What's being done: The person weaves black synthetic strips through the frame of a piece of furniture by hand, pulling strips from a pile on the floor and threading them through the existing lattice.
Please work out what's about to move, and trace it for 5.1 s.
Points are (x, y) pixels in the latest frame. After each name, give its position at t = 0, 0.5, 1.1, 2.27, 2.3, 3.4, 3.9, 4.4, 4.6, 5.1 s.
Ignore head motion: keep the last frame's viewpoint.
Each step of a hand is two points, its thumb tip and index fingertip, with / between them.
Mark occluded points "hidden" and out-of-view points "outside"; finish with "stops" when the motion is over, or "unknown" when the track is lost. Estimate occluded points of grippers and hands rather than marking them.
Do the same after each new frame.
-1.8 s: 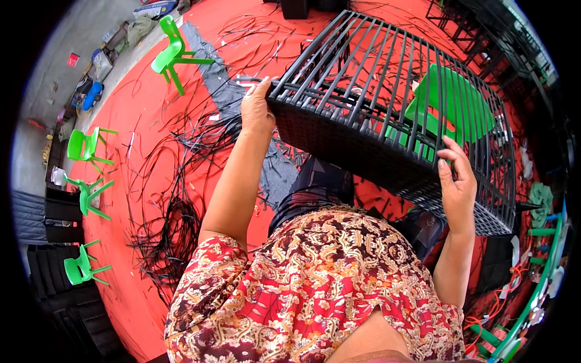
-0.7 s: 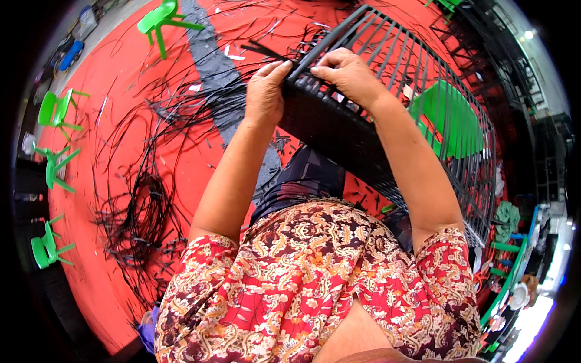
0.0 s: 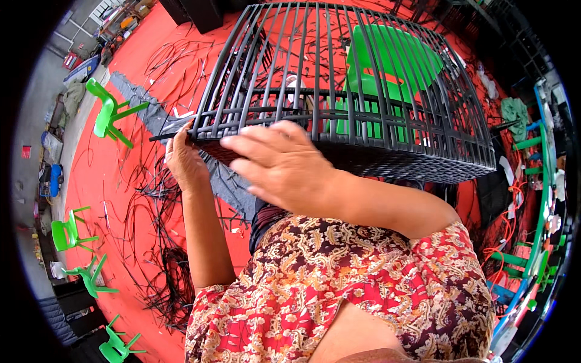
black wicker furniture frame: (336, 100) (307, 108) (296, 123) (302, 107) (302, 106) (315, 111) (353, 106) (361, 116) (352, 110) (368, 115)
black synthetic weaving strip: (318, 113) (291, 130) (287, 153) (293, 115) (294, 115) (297, 115) (330, 117) (353, 120) (370, 118) (363, 116)
black synthetic weaving strip: (318, 124) (292, 146) (294, 174) (304, 117) (305, 116) (336, 130) stops
left hand: (182, 130)/(187, 125) (158, 140)/(167, 134) (153, 150)/(160, 139) (174, 113)/(182, 105) (174, 113)/(183, 105) (256, 126)/(255, 114) (258, 131)/(259, 124) (235, 110)/(239, 100) (194, 99)/(194, 88) (178, 106)/(177, 96)
right hand: (256, 187)/(242, 167) (345, 174)/(356, 133) (347, 202)/(359, 157) (338, 157)/(346, 121) (338, 156)/(346, 121) (315, 143)/(324, 114) (307, 148)/(313, 127) (446, 128)/(446, 125) (481, 137)/(478, 135) (475, 142)/(472, 144)

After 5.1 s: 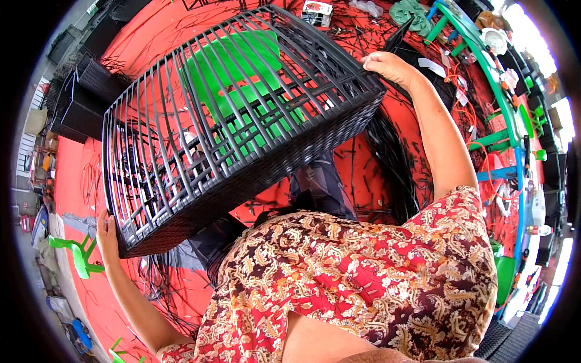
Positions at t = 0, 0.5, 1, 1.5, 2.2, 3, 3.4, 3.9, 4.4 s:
black wicker furniture frame: (234, 125) (233, 126) (220, 139) (197, 139) (201, 131) (233, 127) (245, 104) (253, 100) (237, 113)
black synthetic weaving strip: (231, 130) (228, 134) (218, 146) (207, 149) (207, 135) (241, 124) (243, 118) (245, 111) (247, 103)
left hand: (110, 217)/(106, 209) (111, 217)/(107, 210) (118, 236)/(114, 224) (171, 186)/(167, 175) (169, 165)/(170, 169) (264, 110)/(261, 106) (235, 100)/(237, 96) (236, 100)/(239, 95) (254, 105)/(253, 101)
right hand: (366, 66)/(365, 70) (367, 67)/(370, 67) (363, 67)/(360, 62) (256, 119)/(253, 111) (249, 108)/(261, 109) (322, 85)/(320, 81) (282, 81)/(282, 77) (289, 83)/(293, 80) (368, 70)/(364, 68)

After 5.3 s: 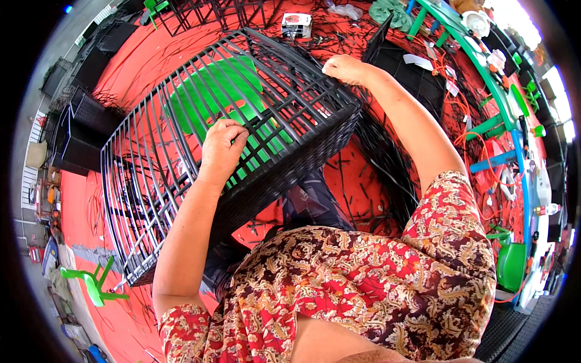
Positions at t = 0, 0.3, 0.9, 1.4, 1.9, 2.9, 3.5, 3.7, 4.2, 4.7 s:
black wicker furniture frame: (227, 145) (199, 164) (173, 200) (214, 153) (222, 145) (210, 164) (211, 161) (212, 160) (233, 164) (244, 152)
black synthetic weaving strip: (231, 138) (211, 157) (169, 202) (216, 149) (219, 142) (191, 131) (184, 129) (185, 127) hidden hidden
left hand: (247, 136)/(245, 133) (261, 129)/(257, 123) (126, 260)/(127, 258) (120, 256)/(126, 258) (115, 247)/(118, 251) (104, 226)/(106, 230) (107, 208)/(110, 207) (107, 206)/(109, 202) (103, 244)/(101, 233) (179, 198)/(175, 180)
right hand: (322, 73)/(327, 76) (318, 56)/(321, 53) (262, 78)/(261, 74) (339, 52)/(339, 52) (334, 58)/(337, 62) (318, 34)/(323, 33) (339, 27)/(346, 37) (340, 28)/(345, 35) (392, 43)/(387, 41) (397, 215)/(397, 214)

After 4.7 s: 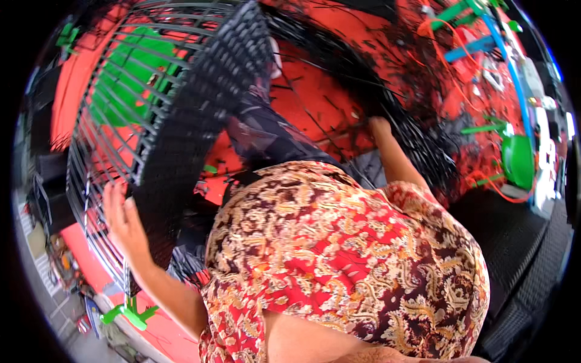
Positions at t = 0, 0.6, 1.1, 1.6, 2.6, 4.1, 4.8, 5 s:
black wicker furniture frame: (163, 123) (131, 143) (132, 122) (109, 130) (121, 146) (114, 182) (112, 194) (107, 206)
black synthetic weaving strip: (192, 179) (192, 179) hidden hidden hidden (144, 158) (141, 172) (135, 189)
left hand: (123, 202)/(114, 187) (131, 212)/(125, 207) (131, 210)/(125, 207) (129, 207)/(117, 200) (147, 177)/(134, 174) (145, 181)/(131, 176) (137, 191)/(126, 188) (121, 234)/(107, 233)
right hand: (374, 123)/(374, 122) (292, 52)/(289, 42) (172, 105)/(162, 77) (168, 135)/(142, 116) (216, 45)/(199, 23) (172, 115)/(151, 107) (158, 142)/(145, 139) (152, 155)/(135, 148)

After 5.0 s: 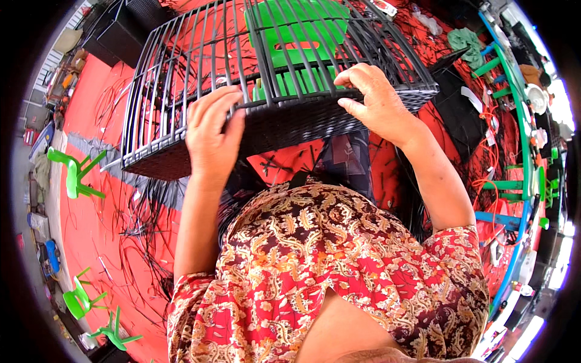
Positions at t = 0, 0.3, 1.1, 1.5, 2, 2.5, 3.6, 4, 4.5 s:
black wicker furniture frame: (268, 82) (265, 81) (265, 78) (253, 76) (248, 81) (234, 84) (314, 59) (308, 61) (298, 52)
black synthetic weaving strip: (277, 100) (276, 101) (277, 107) (260, 108) (259, 113) (235, 111) hidden hidden hidden
left hand: (243, 110)/(241, 95) (230, 120)/(225, 101) (244, 122)/(243, 111) (229, 123)/(224, 104) (234, 126)/(233, 116) (184, 137)/(179, 120) (182, 141)/(179, 130) (184, 146)/(182, 135) (173, 148)/(169, 139)
right hand: (342, 104)/(341, 87) (316, 105)/(313, 88) (312, 110)/(312, 98) (284, 114)/(279, 96) (283, 116)/(276, 104) (245, 122)/(236, 106) (199, 131)/(201, 122) (196, 138)/(198, 128) (184, 143)/(187, 131)

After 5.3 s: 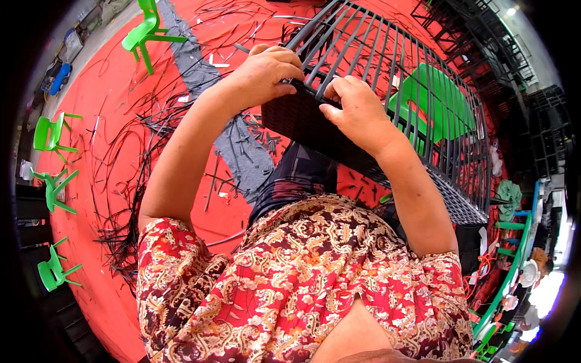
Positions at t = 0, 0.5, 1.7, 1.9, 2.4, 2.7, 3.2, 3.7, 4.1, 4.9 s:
black wicker furniture frame: (381, 109) (379, 109) (376, 108) (376, 109) (369, 107) (366, 109) (423, 127) (450, 148) (453, 142) (446, 139)
black synthetic weaving strip: (354, 118) (353, 119) (349, 116) (349, 117) (347, 116) (346, 117) (389, 135) (424, 152) (446, 165) (441, 165)
left hand: (290, 89)/(301, 76) (294, 93)/(300, 82) (269, 77)/(272, 64) (267, 73)/(271, 65) (270, 62)/(273, 52) (264, 70)/(264, 60) (246, 65)/(250, 56) (316, 57)/(325, 42) (468, 186)/(474, 177) (461, 188)/(470, 187)
right hand: (325, 109)/(332, 98) (325, 109)/(331, 100) (299, 91)/(307, 80) (304, 92)/(313, 83) (307, 90)/(319, 85) (307, 92)/(320, 85) (294, 91)/(297, 89) (474, 209)/(479, 207) (485, 210)/(492, 201) (477, 207)/(484, 199)

